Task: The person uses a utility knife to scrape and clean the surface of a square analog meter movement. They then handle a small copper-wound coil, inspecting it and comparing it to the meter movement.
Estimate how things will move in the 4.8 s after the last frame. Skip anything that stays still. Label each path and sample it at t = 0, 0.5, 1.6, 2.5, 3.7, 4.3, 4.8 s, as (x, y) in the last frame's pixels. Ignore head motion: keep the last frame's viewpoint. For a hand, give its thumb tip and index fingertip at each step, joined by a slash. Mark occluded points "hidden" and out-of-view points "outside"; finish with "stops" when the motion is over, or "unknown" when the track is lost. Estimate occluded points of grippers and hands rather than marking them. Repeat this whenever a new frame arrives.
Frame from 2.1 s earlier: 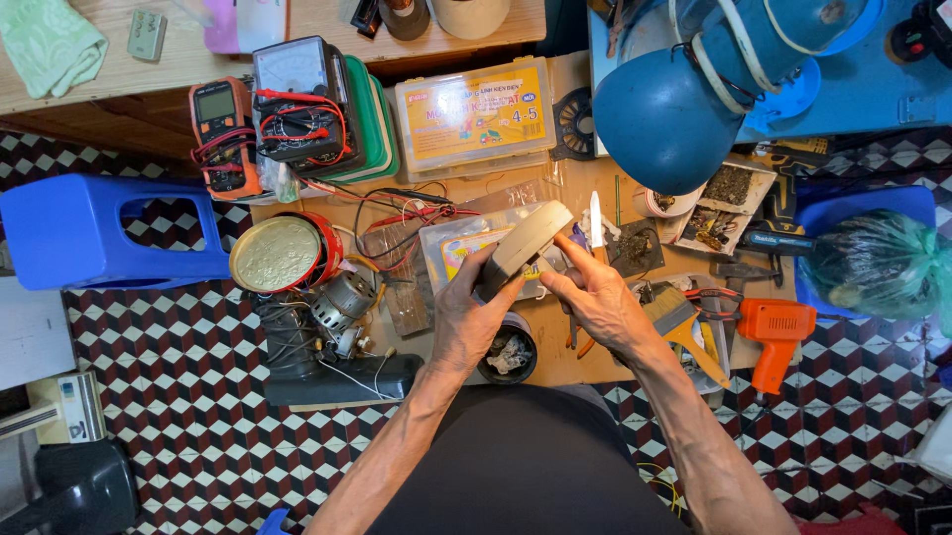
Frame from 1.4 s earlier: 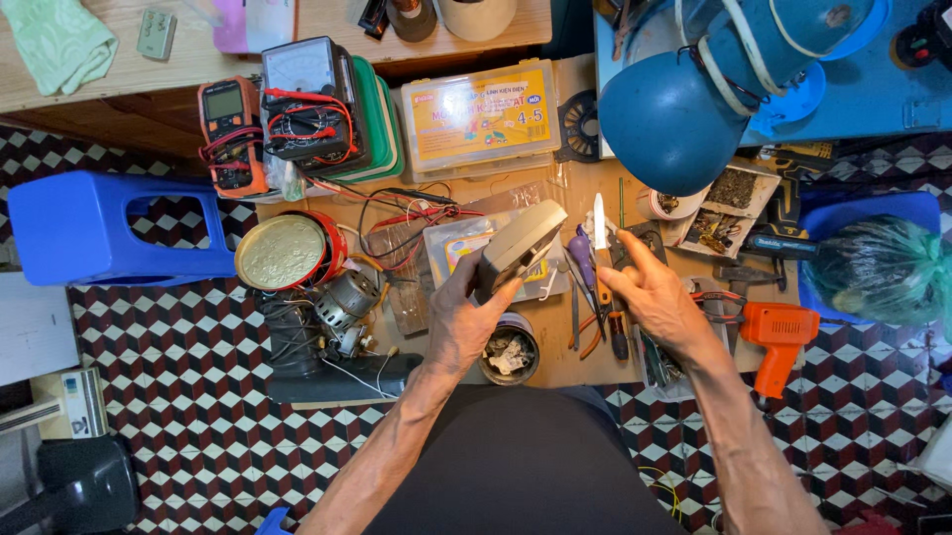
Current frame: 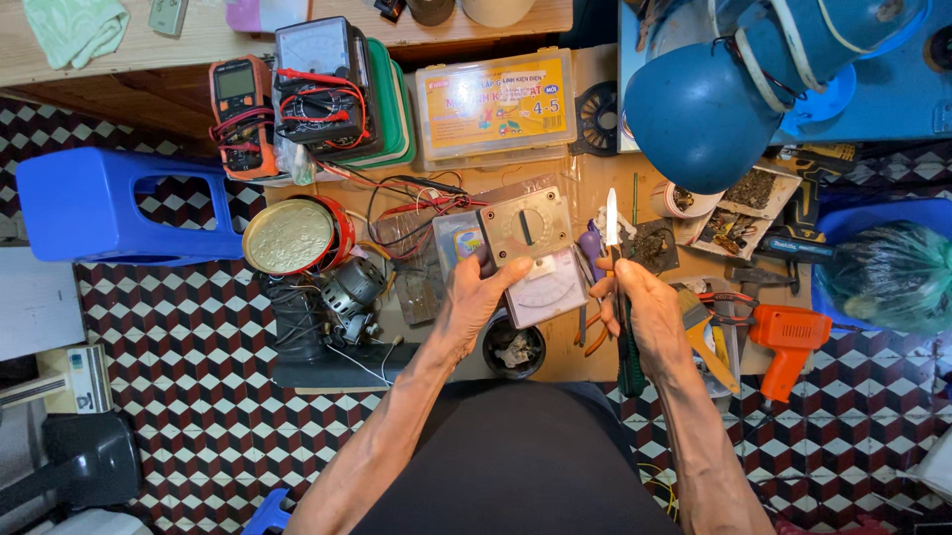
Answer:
beige analog meter with clear scale window: (534, 256) (552, 268) (550, 256) (550, 257) (553, 258) (557, 254) (560, 253)
green-handled utility knife: (625, 324) (619, 313) (638, 356) (601, 309) (607, 308) (614, 303) (614, 299)
left hand: (524, 263)/(524, 246) (541, 272)/(541, 260) (556, 264)/(550, 241) (557, 270)/(550, 239) (568, 277)/(552, 236) stops
right hand: (624, 262)/(596, 269) (582, 265)/(575, 263) (646, 322)/(623, 302) (587, 308)/(599, 274) (595, 310)/(608, 274) (600, 304)/(611, 263) (602, 305)/(614, 262)

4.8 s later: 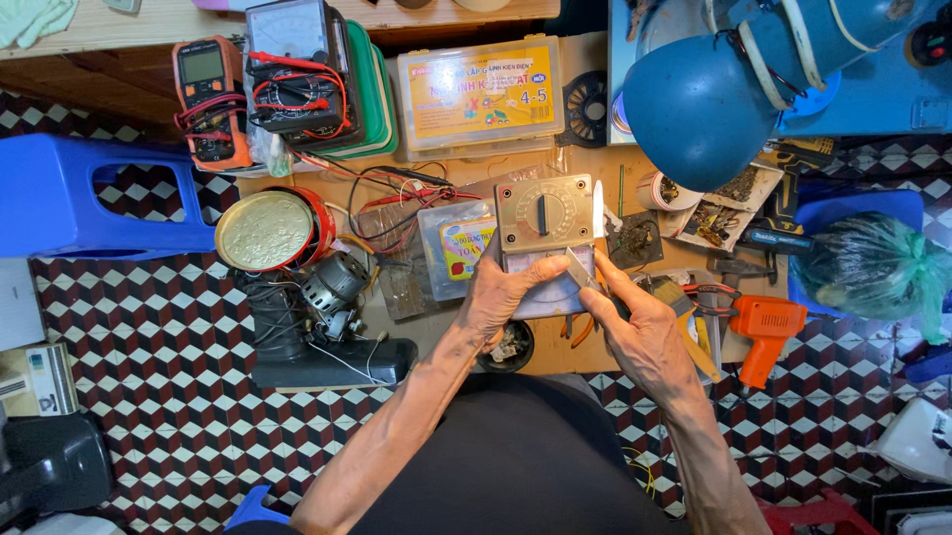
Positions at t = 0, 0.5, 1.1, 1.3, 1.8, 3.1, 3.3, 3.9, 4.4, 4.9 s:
beige analog meter with clear scale window: (546, 245) (548, 244) (548, 245) (549, 244) (548, 245) (541, 247) (540, 250) (527, 241) (541, 262) (540, 263)
green-handled utility knife: (599, 291) (603, 291) (608, 290) (609, 289) (608, 285) (599, 295) (619, 285) (619, 310) (604, 292) (601, 294)
left hand: (560, 265)/(542, 224) (562, 266)/(545, 222) (567, 263)/(550, 222) (569, 265)/(553, 227) (566, 264)/(550, 221) (557, 259)/(544, 229) (559, 260)/(541, 225) (541, 251)/(533, 221) (547, 266)/(545, 235) (521, 230)/(537, 225)
right hand: (588, 298)/(599, 254) (591, 297)/(602, 248) (596, 294)/(606, 248) (600, 295)/(609, 252) (595, 294)/(605, 250) (587, 293)/(616, 249) (607, 278)/(618, 252) (603, 272)/(595, 267) (584, 254)/(577, 258) (575, 253)/(569, 257)

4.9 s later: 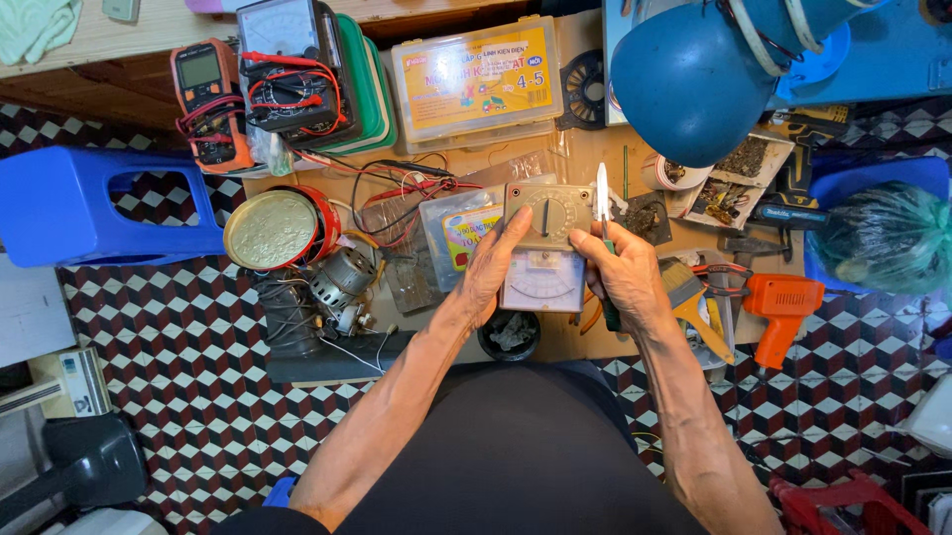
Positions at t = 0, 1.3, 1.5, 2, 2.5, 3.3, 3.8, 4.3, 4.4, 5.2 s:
beige analog meter with clear scale window: (544, 247) (525, 229) (498, 222) (497, 227) (497, 227) (497, 227) (499, 228) (503, 227) (504, 227) (495, 233)
green-handled utility knife: (608, 275) (584, 214) (581, 220) (615, 244) stops
left hand: (523, 214)/(540, 208) (503, 254)/(505, 238) (483, 244)/(479, 233) (440, 250)/(432, 240) (453, 260)/(445, 249) (464, 255)/(459, 243) (479, 254)/(466, 240) (500, 232)/(492, 233) (502, 230)/(493, 232) (493, 235)/(477, 239)
right hand: (580, 235)/(575, 239) (564, 211)/(569, 196) (566, 229)/(577, 211) (624, 266)/(624, 259) (620, 281)/(619, 273) (614, 277)/(614, 272) (604, 278)/(603, 272) (557, 271)/(554, 277) (560, 271)/(556, 279) (566, 274)/(561, 280)

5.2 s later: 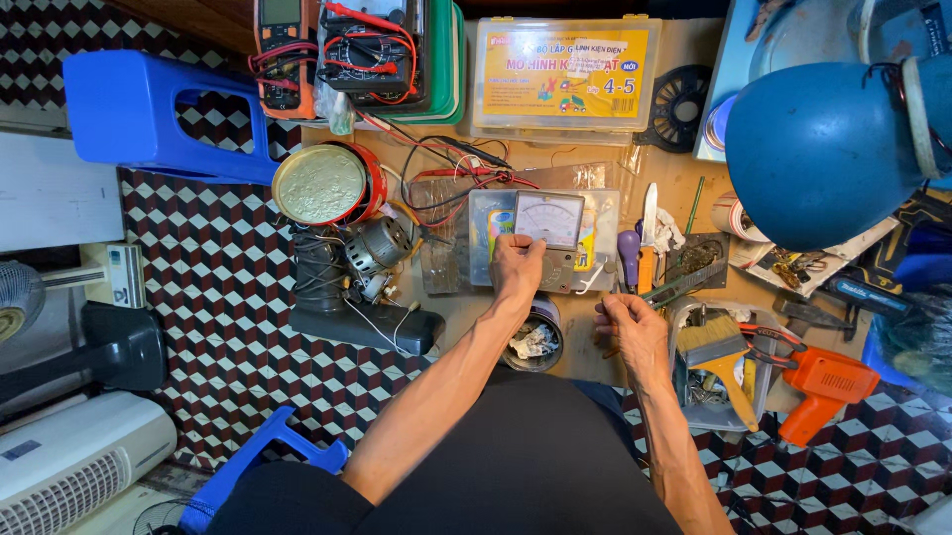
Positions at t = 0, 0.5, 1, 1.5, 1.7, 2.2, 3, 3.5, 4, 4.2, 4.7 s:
left hand: (545, 240)/(526, 239) (544, 240)/(528, 244) (543, 239)/(539, 248) (542, 241)/(543, 253) (541, 241)/(541, 253) (541, 240)/(543, 253) (493, 214)/(494, 213) (489, 222)/(486, 214) (513, 234)/(509, 224) (540, 235)/(525, 219) (550, 242)/(517, 219)
right hand: (611, 298)/(603, 302) (625, 299)/(616, 301) (626, 304)/(617, 305) (633, 306)/(625, 306) (634, 307)/(625, 308) (635, 310)/(626, 312) (600, 271)/(603, 258) (567, 252)/(582, 223) (578, 243)/(586, 218) (588, 252)/(590, 253) (571, 253)/(578, 259)

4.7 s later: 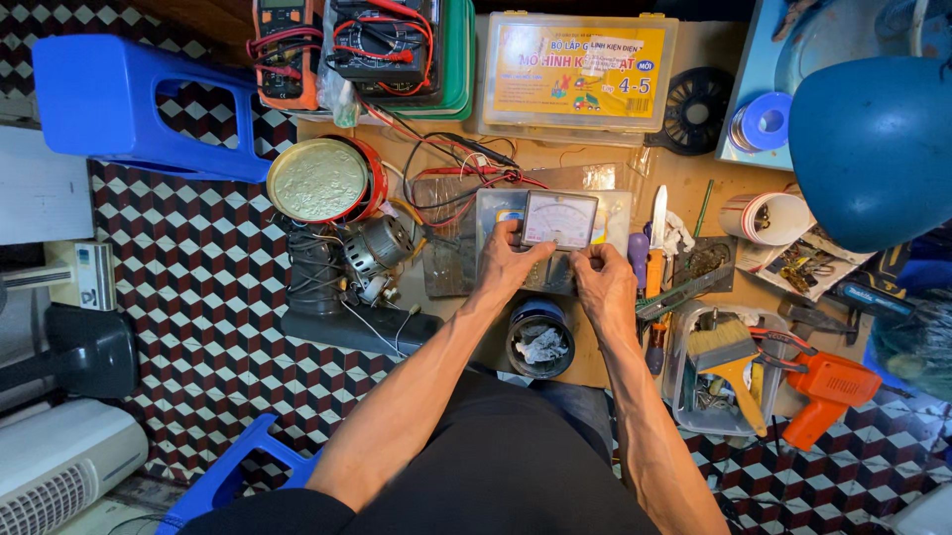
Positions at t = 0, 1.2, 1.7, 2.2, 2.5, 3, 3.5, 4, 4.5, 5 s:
beige analog meter with clear scale window: (556, 239) (551, 239) (553, 240) (552, 239) (551, 238) (552, 238) (562, 138) (571, 40) (543, 22) (543, 22)
left hand: (554, 243)/(519, 218) (546, 243)/(509, 221) (548, 248)/(510, 225) (549, 242)/(514, 224) (551, 241)/(511, 219) (533, 234)/(518, 221) (538, 118)/(530, 112) (575, 77)/(556, 9) (544, 114)/(557, 115) (509, 182)/(582, 189)
right hand: (576, 254)/(582, 260) (570, 254)/(572, 261) (572, 254)/(574, 263) (570, 254)/(571, 263) (571, 252)/(572, 260) (581, 252)/(585, 244) (576, 190)/(587, 173) (608, 254)/(617, 241) (636, 252)/(621, 269) (595, 193)/(609, 156)

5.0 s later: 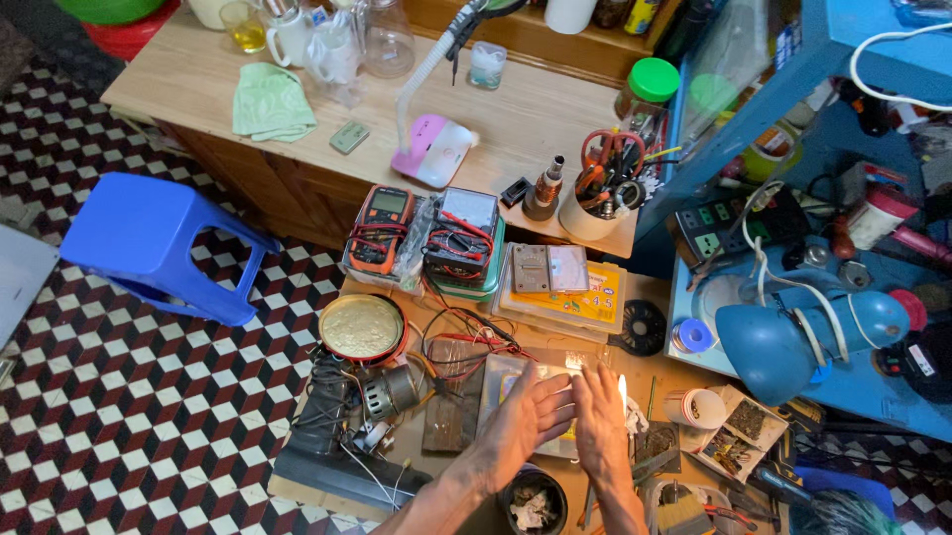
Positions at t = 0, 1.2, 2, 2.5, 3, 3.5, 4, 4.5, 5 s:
round black tin with paper scraps: (533, 504) (537, 510) (572, 503) (575, 505) (575, 505) hidden hidden hidden hidden
small black rectangular plastic frame: (515, 192) (515, 192) (515, 192) (515, 192) (515, 192) (515, 216) (517, 220) (516, 218) (516, 192)
copper-wound coil on metal shaft: (544, 192) (544, 192) (544, 192) (544, 192) (544, 192) (541, 212) stops
left hand: (527, 367)/(569, 381) (509, 497)/(507, 484) (493, 510)/(485, 488) (524, 378)/(525, 364) (497, 193)/(498, 184) (509, 235)/(499, 207) (504, 228)/(502, 220) (503, 226)/(502, 220) (512, 214)/(500, 198)
right hand: (578, 385)/(584, 362) (558, 513)/(563, 518) (598, 508)/(600, 511) (619, 484)/(637, 473) (546, 290)/(559, 276) (523, 235)/(563, 218) (533, 201)/(569, 188) (535, 204)/(549, 198) (539, 204)/(549, 209)

